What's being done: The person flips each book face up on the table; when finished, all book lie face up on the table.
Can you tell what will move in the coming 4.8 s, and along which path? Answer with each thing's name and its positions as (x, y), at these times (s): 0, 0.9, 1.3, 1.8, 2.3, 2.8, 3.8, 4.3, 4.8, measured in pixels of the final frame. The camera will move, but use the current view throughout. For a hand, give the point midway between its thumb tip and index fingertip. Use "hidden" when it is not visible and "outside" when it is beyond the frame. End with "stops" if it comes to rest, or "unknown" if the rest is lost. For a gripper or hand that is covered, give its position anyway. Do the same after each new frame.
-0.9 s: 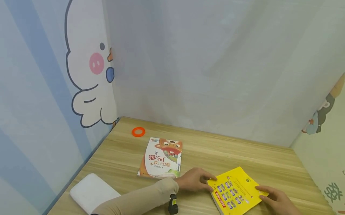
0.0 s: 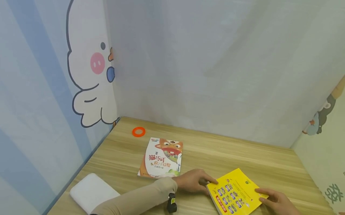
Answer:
yellow book: (236, 193) (238, 192) (237, 188) (237, 177) (236, 167) (234, 166) (231, 174) (229, 176) (228, 176)
left hand: (210, 184) (209, 180) (209, 174) (208, 166) (206, 162) (201, 159) (202, 150) stops
right hand: (249, 189) (253, 185) (256, 182) (259, 175) (258, 173) (256, 173) (252, 175) (250, 181) (246, 189)

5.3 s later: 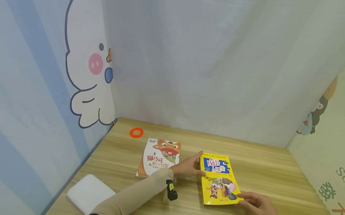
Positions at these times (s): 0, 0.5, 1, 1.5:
left hand: (201, 158) (199, 166) (203, 179) (202, 177)
right hand: (232, 193) (228, 198) (226, 196) (224, 190)

